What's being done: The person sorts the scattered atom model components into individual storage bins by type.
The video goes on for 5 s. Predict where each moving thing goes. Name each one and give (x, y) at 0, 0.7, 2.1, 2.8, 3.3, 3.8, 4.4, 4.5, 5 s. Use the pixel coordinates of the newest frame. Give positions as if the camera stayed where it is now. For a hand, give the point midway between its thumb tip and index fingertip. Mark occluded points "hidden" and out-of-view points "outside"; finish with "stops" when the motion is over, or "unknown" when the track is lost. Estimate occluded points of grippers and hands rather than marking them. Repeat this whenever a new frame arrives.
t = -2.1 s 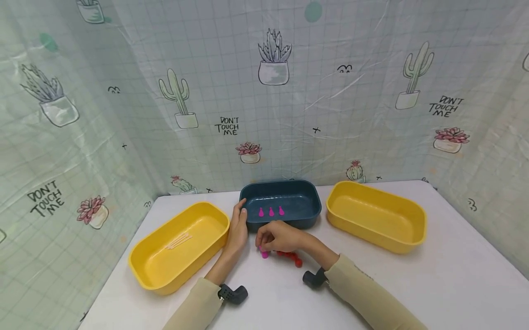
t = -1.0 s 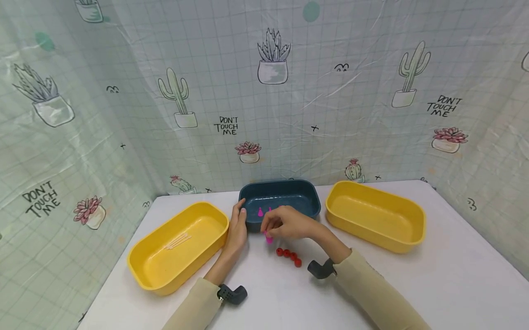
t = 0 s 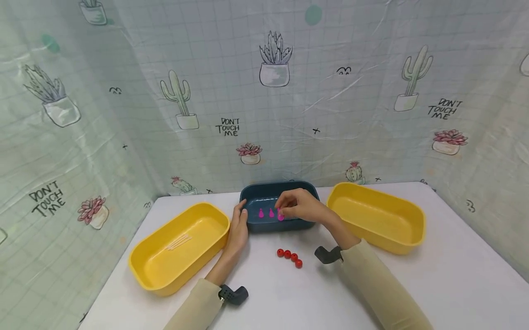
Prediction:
pink teardrop model piece: (280, 216) (287, 204) (289, 204) (291, 210) stops
right hand: (276, 211) (283, 200) (286, 198) (289, 204) stops

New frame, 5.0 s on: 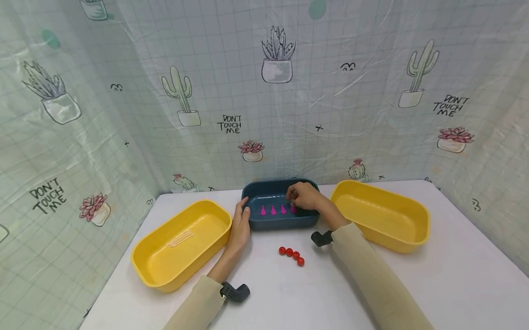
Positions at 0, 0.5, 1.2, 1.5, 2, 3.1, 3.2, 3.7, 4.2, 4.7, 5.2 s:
left hand: (245, 202) (245, 202) (245, 202) (245, 202) (245, 203) (242, 203) (241, 204) (240, 215) (248, 229) (279, 245) (283, 251)
right hand: (288, 202) (290, 202) (321, 202) (348, 198) (392, 191) (408, 202) (407, 201) stops

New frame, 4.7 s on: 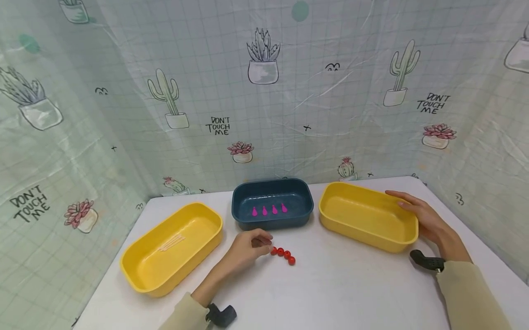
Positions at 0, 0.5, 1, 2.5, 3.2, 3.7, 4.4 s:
red atom ball: (274, 251) (274, 250) (273, 251) (271, 240) (278, 232) (288, 218) (307, 205)
left hand: (271, 244) (274, 250) (273, 251) (270, 240) (278, 233) (287, 219) (307, 205)

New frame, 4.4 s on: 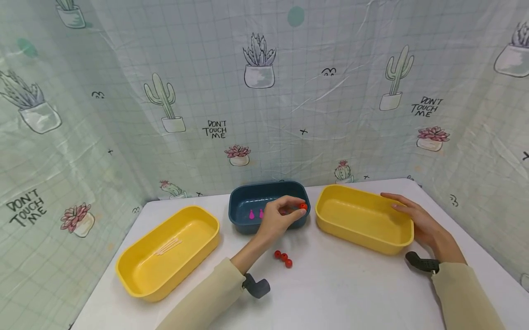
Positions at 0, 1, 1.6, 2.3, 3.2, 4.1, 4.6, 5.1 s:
red atom ball: (303, 207) (327, 200) (336, 200) (341, 199) (348, 202) (360, 205) (368, 212) (370, 213)
left hand: (304, 207) (327, 200) (336, 199) (341, 199) (348, 201) (360, 205) (368, 212) (370, 214)

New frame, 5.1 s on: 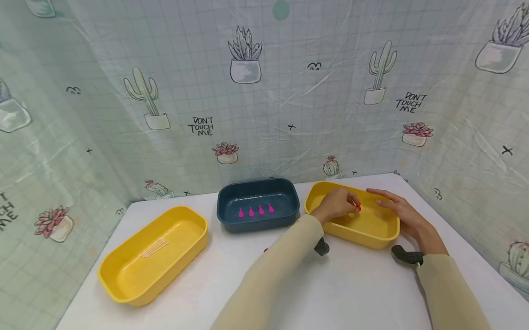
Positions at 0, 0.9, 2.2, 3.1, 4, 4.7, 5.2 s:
red atom ball: (359, 208) (360, 217) (362, 222) stops
left hand: (359, 209) (360, 218) (363, 222) (357, 211) (302, 205) (265, 235) (261, 242)

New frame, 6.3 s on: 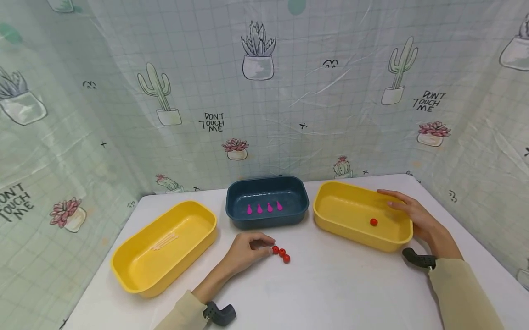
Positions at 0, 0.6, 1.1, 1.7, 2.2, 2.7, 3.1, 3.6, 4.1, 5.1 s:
red atom ball: (275, 249) (275, 250) (275, 252) (273, 250) (273, 246) (272, 245) (273, 244) (273, 238) (273, 233) (308, 204)
left hand: (273, 246) (274, 249) (273, 252) (273, 250) (271, 248) (271, 246) (271, 244) (271, 237) (273, 234) (307, 206)

